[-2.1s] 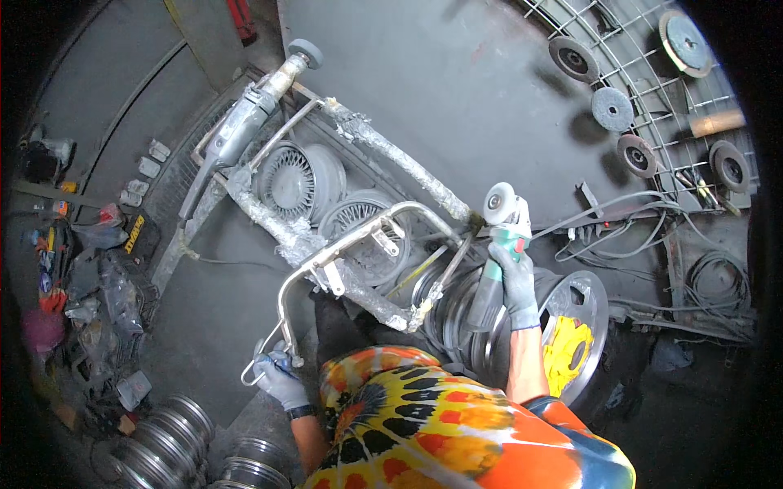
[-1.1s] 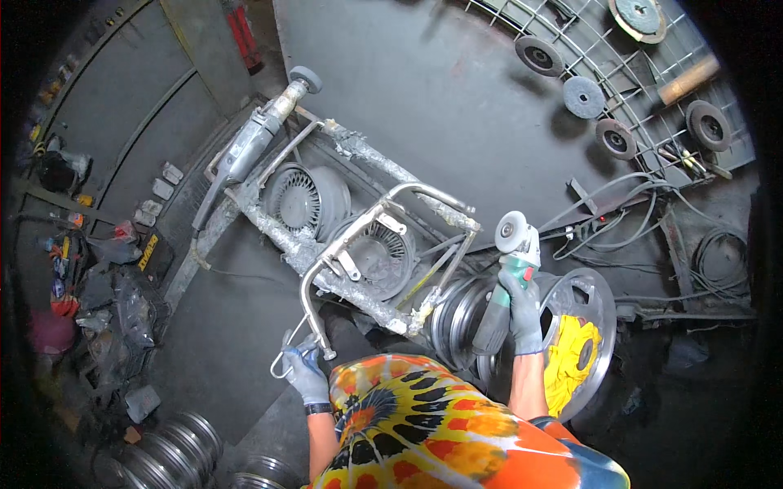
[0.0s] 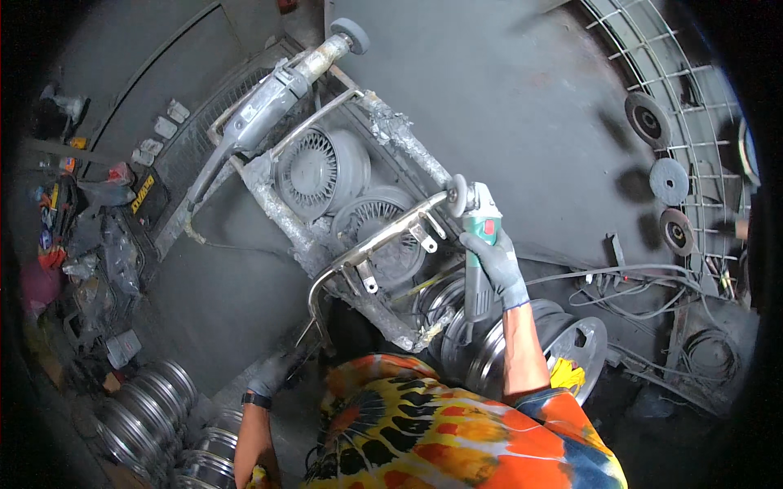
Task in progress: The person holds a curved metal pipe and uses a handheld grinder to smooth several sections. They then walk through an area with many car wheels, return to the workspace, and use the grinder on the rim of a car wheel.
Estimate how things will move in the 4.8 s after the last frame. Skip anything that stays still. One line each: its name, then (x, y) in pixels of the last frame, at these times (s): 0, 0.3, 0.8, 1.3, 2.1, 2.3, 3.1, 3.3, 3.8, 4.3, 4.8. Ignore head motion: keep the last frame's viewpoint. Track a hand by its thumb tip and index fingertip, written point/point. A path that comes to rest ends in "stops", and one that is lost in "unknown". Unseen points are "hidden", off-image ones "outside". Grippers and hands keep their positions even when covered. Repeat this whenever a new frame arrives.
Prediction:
green and silver angle grinder: (481, 232) (488, 229) (493, 221) (484, 209) (480, 203) (485, 205) (492, 220) (501, 217) (505, 212) (494, 216) (485, 219)
left hand: (298, 356)/(302, 360) (304, 361)/(300, 351) (306, 362)/(306, 338) (308, 360)/(306, 343) (302, 358)/(303, 344) (313, 361)/(307, 345) (305, 324)/(303, 328) (306, 324)/(303, 328) (305, 318)/(300, 310) (309, 343)/(307, 335) (305, 345)/(302, 342)
right hand: (465, 239)/(473, 228) (472, 236)/(481, 227) (477, 228)/(484, 216) (477, 223)/(479, 201) (472, 221)/(473, 200) (477, 220)/(479, 202) (481, 234)/(488, 214) (487, 231)/(493, 213) (493, 225)/(499, 210) (481, 223)/(486, 212) (471, 227)/(478, 213)

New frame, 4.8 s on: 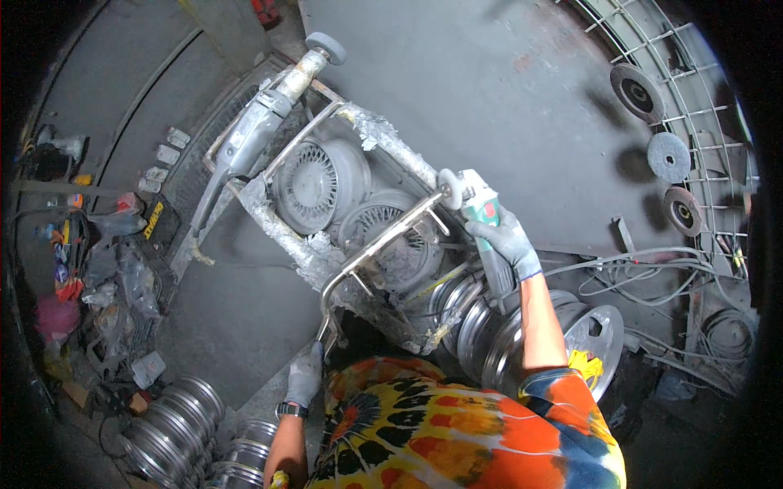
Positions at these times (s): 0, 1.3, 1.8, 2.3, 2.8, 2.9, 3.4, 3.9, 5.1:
curved metal pipe with brackets: (379, 241) (383, 246) (402, 251) (403, 259) (401, 267) stops
green and silver angle grinder: (483, 215) (493, 212) (503, 217) (505, 226) (504, 230) (499, 237) (501, 234) (509, 205) (511, 160)
left hand: (318, 354)/(317, 351) (314, 334)/(322, 337) (317, 305)/(307, 290) (287, 277)/(299, 284) (273, 276)/(279, 279) (271, 279)/(277, 282) (265, 292)/(261, 277) (265, 292)/(258, 277) (266, 287)/(264, 281)
right hand: (469, 226)/(477, 210) (478, 221)/(485, 211) (488, 228)/(496, 217) (491, 239)/(500, 225) (491, 241)/(501, 226) (488, 249)/(497, 232) (489, 249)/(498, 230) (497, 218)/(510, 198) (506, 182)/(509, 154)

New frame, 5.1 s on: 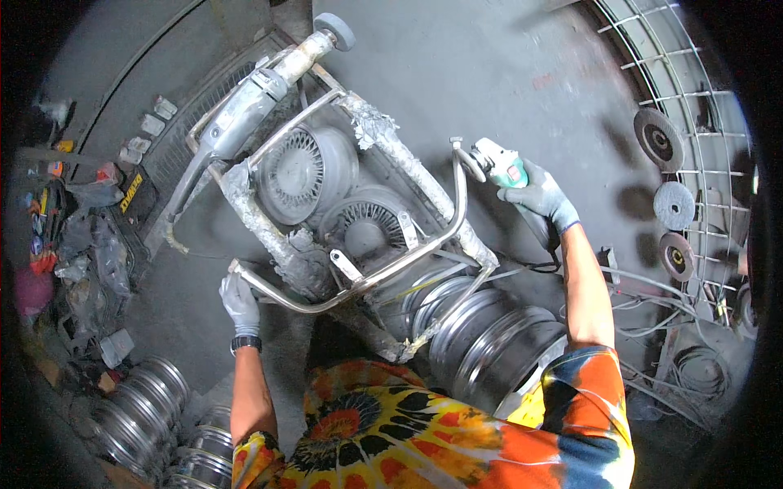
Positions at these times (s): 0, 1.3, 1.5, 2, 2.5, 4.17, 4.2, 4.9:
curved metal pipe with brackets: (388, 270) (389, 273) (389, 274) (385, 275) (380, 279) (378, 284) (380, 284) (384, 279)
green and silver angle grinder: (510, 176) (499, 235) (513, 209) (524, 211) (506, 221) (486, 253) (487, 254) (498, 262)
left hand: (241, 279)/(240, 272) (238, 289)/(237, 281) (240, 294)/(238, 292) (244, 300)/(241, 299) (252, 309)/(245, 310) (268, 331)/(263, 353) (269, 332)/(263, 353) (310, 384)/(286, 388)
right hand: (503, 198)/(509, 169) (493, 254)/(506, 221) (503, 230)/(521, 197) (514, 229)/(536, 194) (502, 242)/(525, 204) (474, 268)/(501, 245) (476, 269)/(504, 246) (480, 276)/(512, 262)

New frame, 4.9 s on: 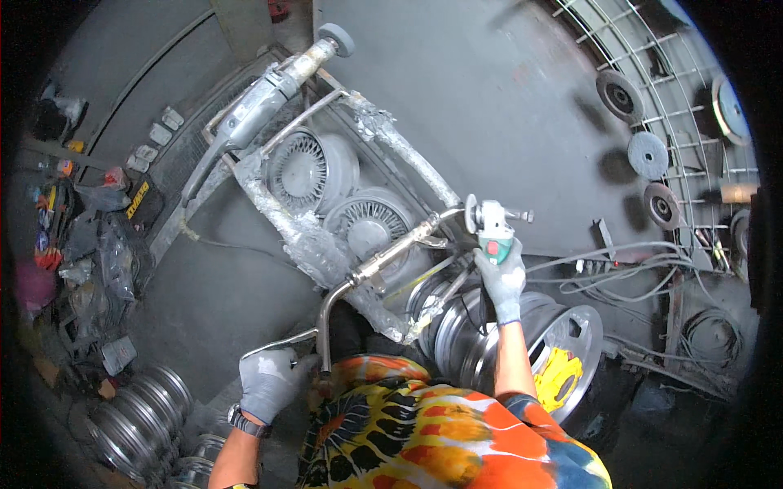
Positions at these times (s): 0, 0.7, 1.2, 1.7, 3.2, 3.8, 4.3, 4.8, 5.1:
curved metal pipe with brackets: (387, 256) (387, 256) (388, 256) (387, 257) (396, 251) (405, 247) (402, 244) (389, 251) (382, 252)
green and silver angle grinder: (494, 240) (493, 245) (489, 241) (503, 252) (499, 244) (510, 238) (506, 227) (486, 229) (489, 185)
left hand: (316, 361)/(291, 369) (321, 370)/(302, 375) (320, 370)/(303, 376) (332, 371)/(313, 378) (317, 362)/(293, 376) (285, 338)/(265, 346) (254, 296)/(252, 299) (236, 280)/(234, 271) (240, 264)/(247, 272)
right hand: (478, 253)/(507, 239) (475, 255)/(501, 248) (472, 255)/(500, 248) (484, 255)/(505, 258) (480, 253)/(507, 249) (490, 245)/(522, 237) (489, 236)/(518, 225) (476, 242)/(502, 221) (477, 200)/(501, 184)

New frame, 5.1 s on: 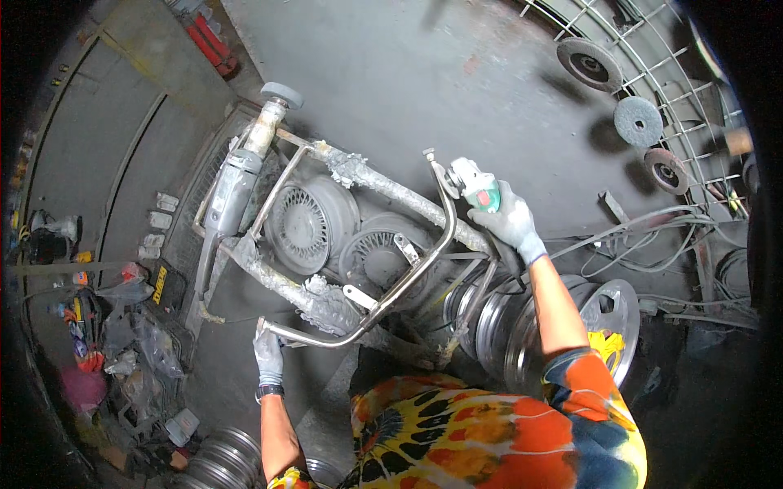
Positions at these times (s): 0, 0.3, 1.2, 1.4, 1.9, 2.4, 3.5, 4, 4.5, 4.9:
curved metal pipe with brackets: (394, 292) (394, 291) (387, 280) (386, 271) (388, 251) (385, 259) (377, 377) (351, 403) (324, 404) (300, 402)
green and silver angle grinder: (481, 193) (485, 228) (516, 260) (518, 275) (525, 309) (537, 318) (481, 391) (466, 404) (408, 442) (430, 413)
left hand: (270, 332)/(278, 337) (279, 325)/(286, 334) (305, 329)/(304, 326) (288, 318)/(284, 317) (398, 268)/(373, 266) (387, 289)/(367, 279) (372, 393)/(358, 390) (345, 421)/(331, 413) (334, 420)/(324, 414) (317, 427)/(311, 422)
right hand: (473, 214)/(494, 186) (481, 252)/(495, 219) (504, 270)/(506, 260) (508, 285)/(508, 275) (515, 317)/(516, 303) (527, 328)/(527, 315) (467, 416)/(478, 374) (446, 425)/(453, 392) (393, 462)/(416, 425) (406, 431)/(430, 399)

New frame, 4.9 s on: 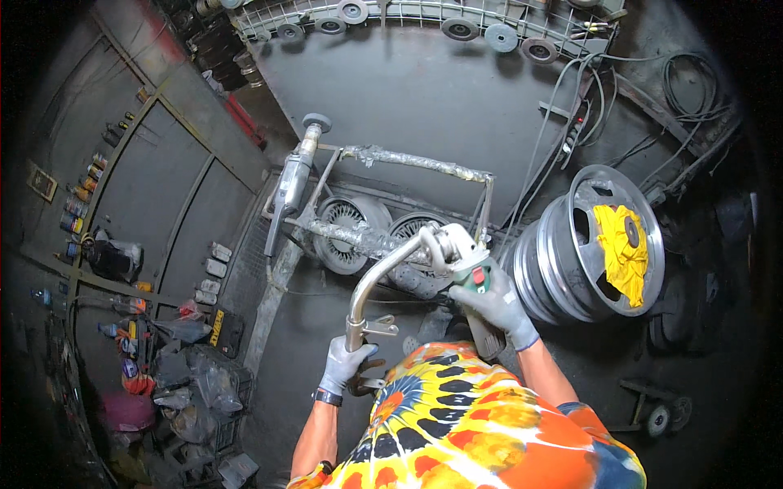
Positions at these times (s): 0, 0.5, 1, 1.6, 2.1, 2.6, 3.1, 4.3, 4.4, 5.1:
curved metal pipe with brackets: (357, 312) (360, 320) (360, 318) (354, 327) (369, 350) (365, 353) (369, 350) (360, 364) stops
green and silver angle grinder: (470, 271) (458, 276) (433, 297) (460, 272) (462, 289) (479, 286) (465, 308) (457, 312) (459, 308) (471, 270)
left hand: (376, 348)/(370, 348) (376, 349)/(368, 352) (377, 344)/(369, 348) (373, 358)/(367, 356) (362, 363)/(352, 360) (357, 365)/(346, 363) (358, 360)/(350, 358) (349, 364)/(345, 361) stops
right hand: (454, 293)/(467, 264) (444, 301)/(453, 271) (426, 326)/(437, 288) (447, 300)/(450, 268) (455, 321)/(455, 281) (474, 316)/(471, 273) (465, 338)/(461, 293) (465, 342)/(450, 299) (466, 340)/(450, 296) (469, 300)/(459, 262)

